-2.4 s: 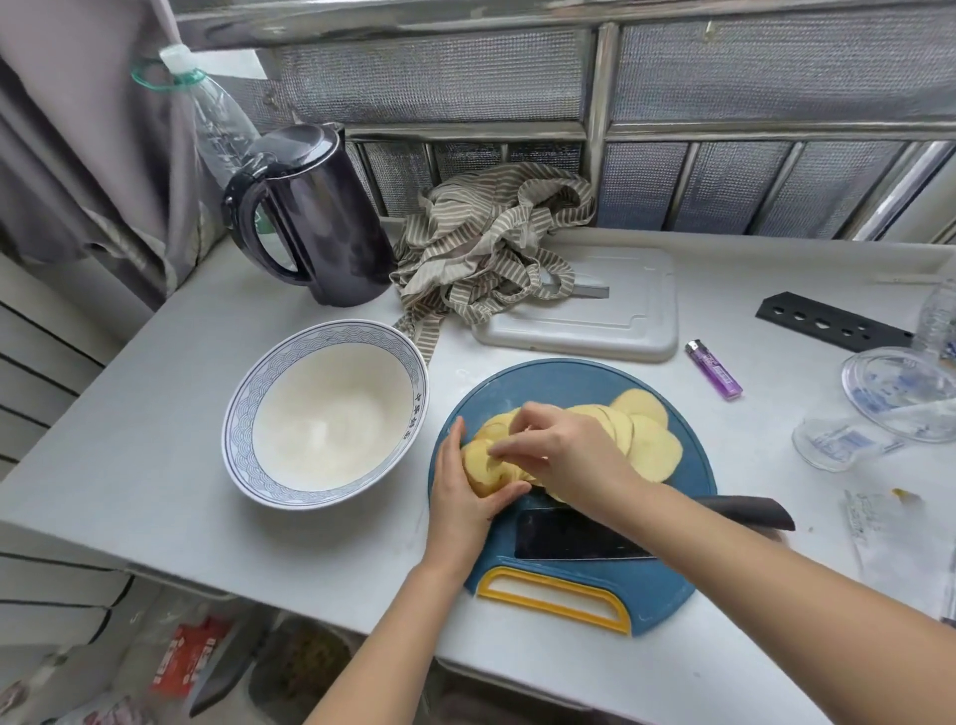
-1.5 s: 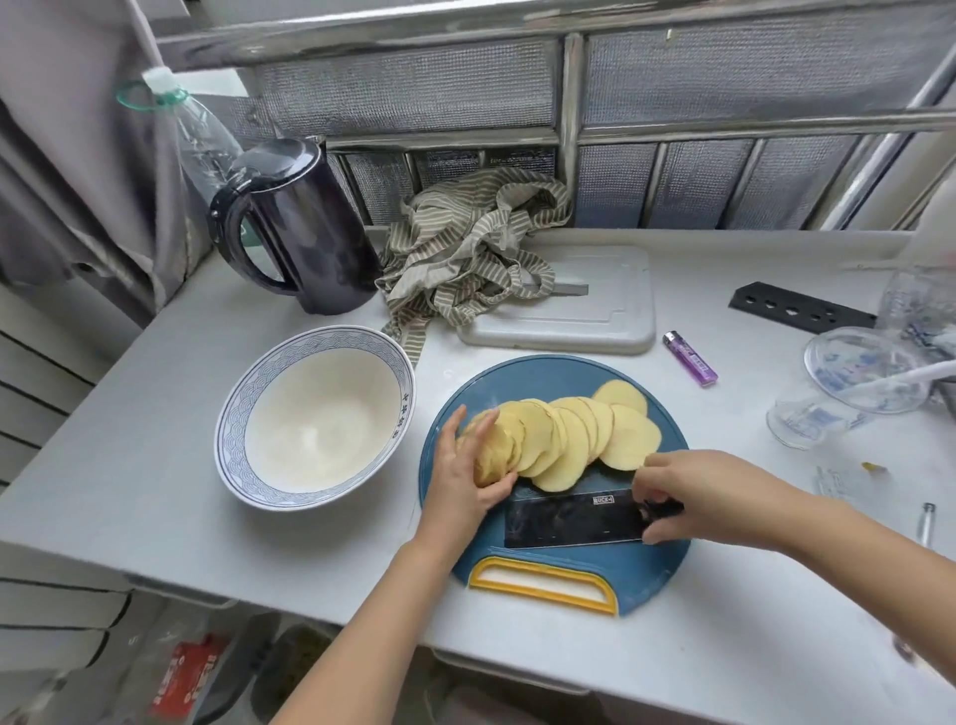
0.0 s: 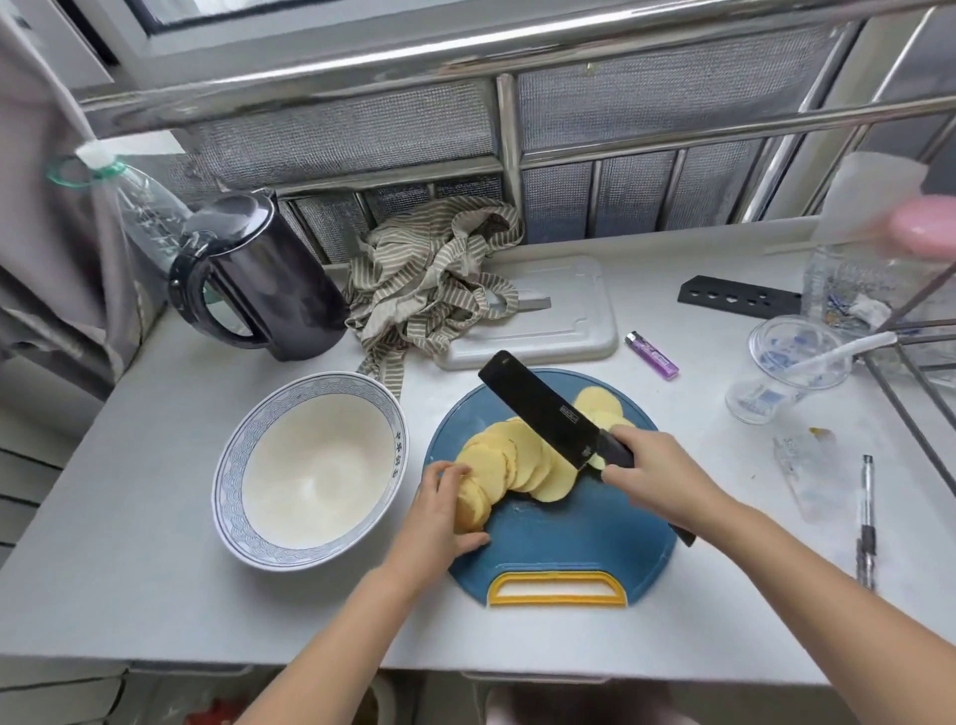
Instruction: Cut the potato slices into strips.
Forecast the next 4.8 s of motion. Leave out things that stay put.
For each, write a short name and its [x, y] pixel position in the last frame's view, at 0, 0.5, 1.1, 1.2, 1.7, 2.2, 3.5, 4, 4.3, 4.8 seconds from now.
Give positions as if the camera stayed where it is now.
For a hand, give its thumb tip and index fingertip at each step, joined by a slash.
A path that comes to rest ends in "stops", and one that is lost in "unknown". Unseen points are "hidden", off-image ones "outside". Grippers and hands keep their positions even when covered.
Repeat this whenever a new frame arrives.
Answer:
black kitchen knife: [580, 437] [546, 468] [534, 513] [528, 505] [530, 489] [559, 527] [540, 542] [536, 539] [531, 536] [504, 527]
small stack of potato slices: [469, 504] [464, 513] [459, 523] [464, 516] [480, 528] [488, 527] [486, 528] [486, 527] [485, 526] [477, 526]
row of overlapping potato slices: [538, 451] [538, 451] [538, 448] [539, 446] [548, 433] stops
left hand: [491, 536]/[471, 468] [479, 531]/[469, 477] [472, 549]/[468, 494] [479, 545]/[474, 488] [467, 552]/[498, 494] [488, 546]/[500, 482] [511, 547]/[490, 492] [512, 540]/[494, 494] [500, 540]/[490, 486] [493, 542]/[470, 494]
right hand: [611, 472]/[624, 470] [572, 506]/[573, 506] [552, 522]/[567, 536] [542, 512]/[553, 518] [541, 494]/[551, 498] [578, 540]/[599, 557] [548, 554]/[572, 570] [549, 553]/[571, 574] [548, 555]/[572, 571] [515, 545]/[538, 554]

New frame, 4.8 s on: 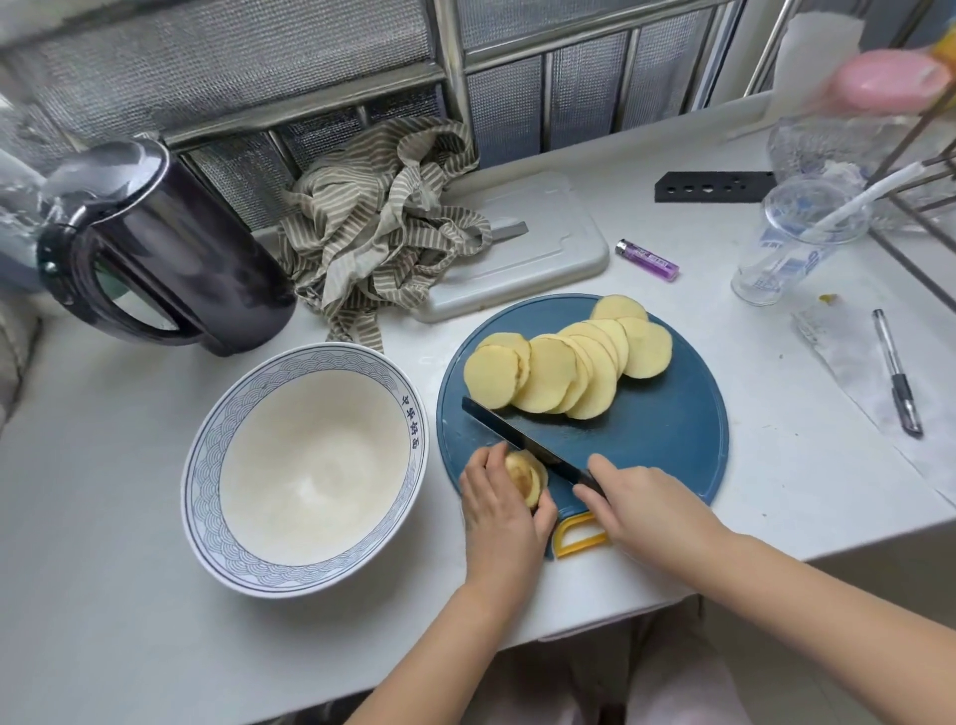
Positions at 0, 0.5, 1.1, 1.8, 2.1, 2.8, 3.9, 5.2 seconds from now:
black kitchen knife: [562, 468] [590, 490] [570, 487] [572, 480] [571, 478] [574, 474] [581, 477] [578, 466]
left hand: [546, 489]/[503, 446] [534, 518]/[493, 444] [525, 521]/[501, 441] [541, 508]/[519, 456] [532, 506]/[518, 459] [533, 502]/[524, 461] [533, 503]/[522, 469] [533, 502]/[520, 471]
right hand: [573, 485]/[599, 487] [602, 508]/[629, 519] [580, 503]/[604, 509] [582, 494]/[611, 497] [591, 507]/[625, 499] [592, 486]/[620, 487] [606, 491]/[634, 495] [596, 483]/[627, 496]

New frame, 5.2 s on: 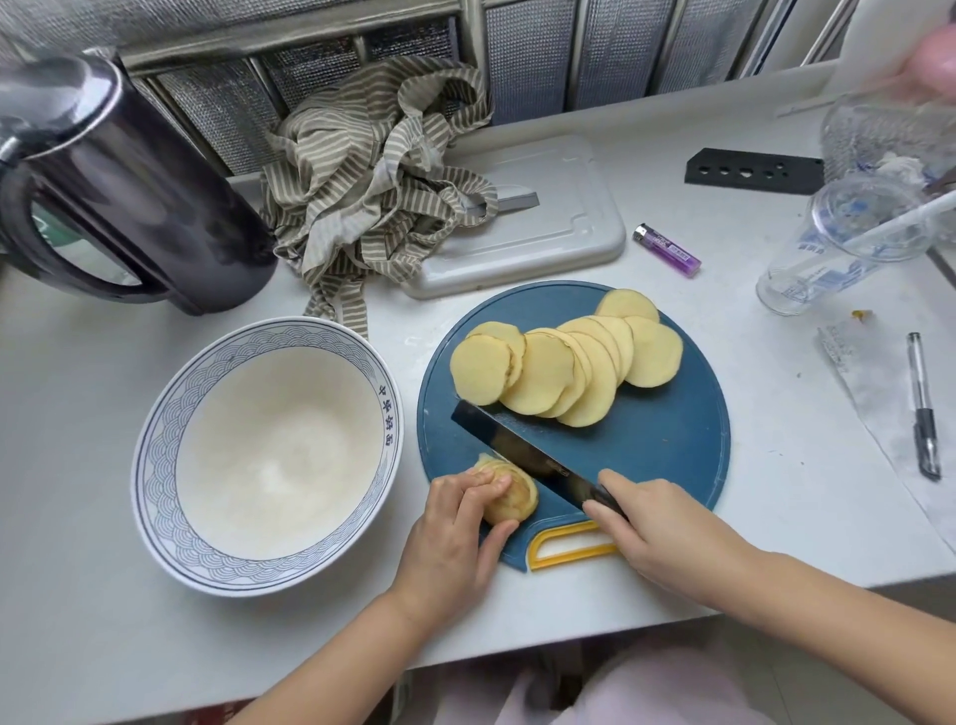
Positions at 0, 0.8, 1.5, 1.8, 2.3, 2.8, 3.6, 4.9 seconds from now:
black kitchen knife: [563, 480] [579, 499] [531, 473] [546, 474] [573, 493] [571, 491] [543, 473] [596, 488]
right hand: [581, 501]/[612, 519] [598, 517]/[628, 530] [541, 484]/[568, 492] [558, 485]/[590, 501] [592, 512]/[632, 533] [594, 512]/[629, 533] [558, 488]/[588, 501] [617, 506]/[655, 531]

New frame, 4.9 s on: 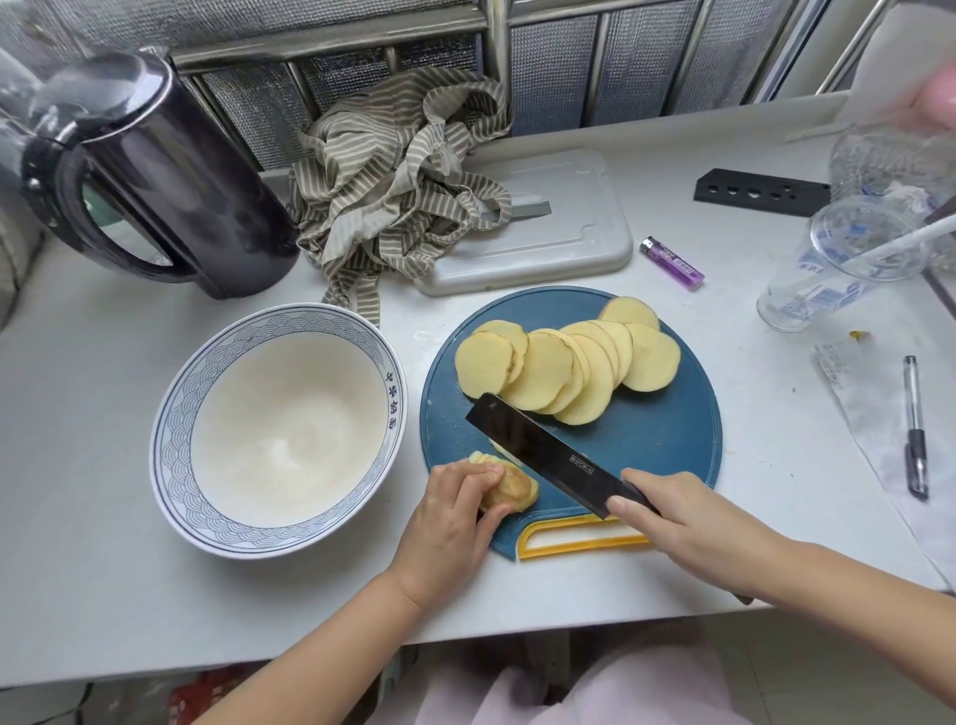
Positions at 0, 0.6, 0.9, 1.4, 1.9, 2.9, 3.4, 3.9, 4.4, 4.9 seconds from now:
black kitchen knife: [587, 481] [582, 486] [580, 485] [563, 483] [536, 473] [572, 482] [568, 482] stops
left hand: [507, 498]/[495, 468] [506, 496]/[494, 472] [507, 496]/[496, 470] [508, 494]/[501, 468] [508, 496]/[502, 468] [498, 517]/[517, 483] stops
right hand: [606, 500]/[641, 525] [600, 501]/[620, 526] [598, 502]/[617, 529] [578, 492]/[607, 516] [538, 485]/[559, 495] [587, 499]/[625, 524] [584, 501]/[620, 527] [581, 491]/[617, 514] [577, 480]/[616, 500] [579, 488]/[615, 513]

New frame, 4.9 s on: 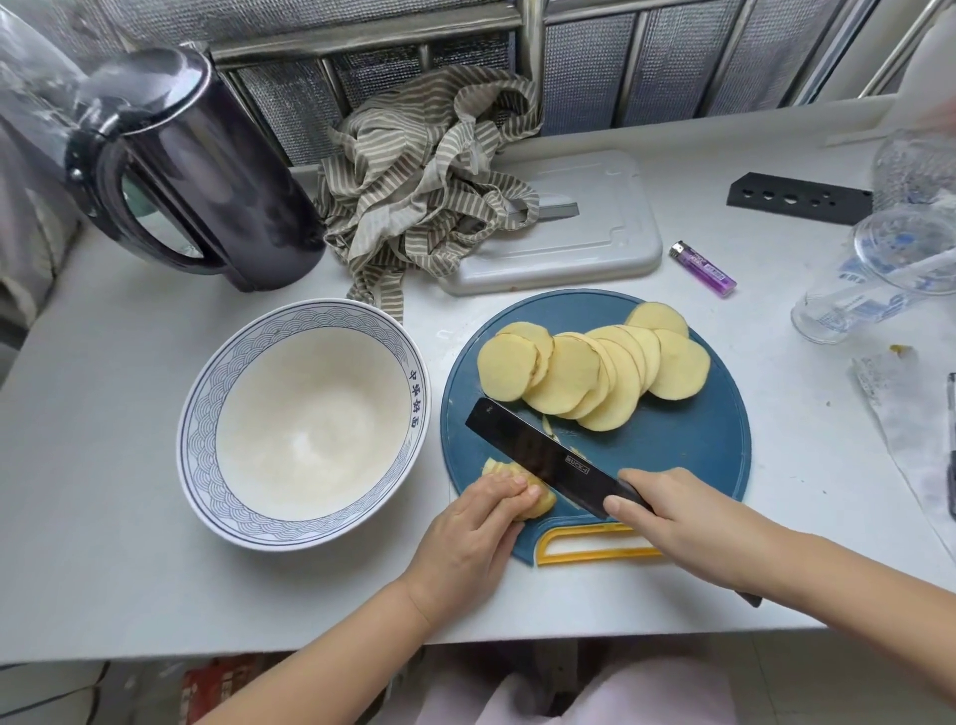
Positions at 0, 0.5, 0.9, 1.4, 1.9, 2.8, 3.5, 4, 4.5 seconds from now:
black kitchen knife: [587, 484] [586, 478] [559, 475] [562, 485] [550, 479] [555, 499] stops
small stack of potato slices: [518, 489] [518, 488] [526, 494] [526, 496] [526, 498] [496, 482] [487, 481] [506, 475] [504, 481]
left hand: [521, 515]/[532, 484] [523, 514]/[533, 486] [519, 519]/[539, 491] [520, 517]/[538, 488] [564, 535]/[538, 495] [512, 508]/[504, 475] [501, 518]/[479, 456] [518, 514]/[495, 465] [506, 470]/[470, 499]
right hand: [603, 495]/[639, 523] [599, 482]/[631, 505] [569, 483]/[599, 508] [571, 501]/[603, 525] [558, 499]/[584, 515] [558, 510]/[583, 530] [550, 513]/[570, 527] [557, 514]/[572, 511] [554, 514]/[572, 518]

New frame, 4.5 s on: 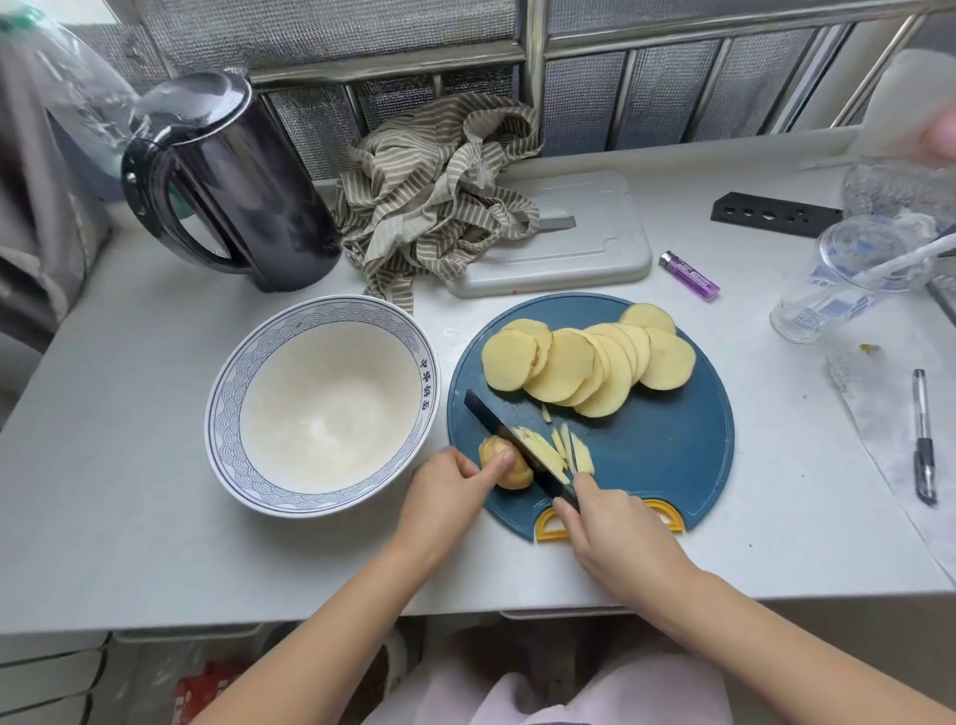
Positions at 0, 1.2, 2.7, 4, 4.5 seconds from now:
left hand: [508, 451]/[475, 479] [516, 452]/[503, 495] [508, 447]/[497, 494] [509, 448]/[497, 494] [510, 452]/[490, 489]
right hand: [553, 489]/[569, 495] [560, 487]/[582, 505] [561, 468]/[584, 496] [562, 474]/[585, 503] [560, 477]/[581, 502]

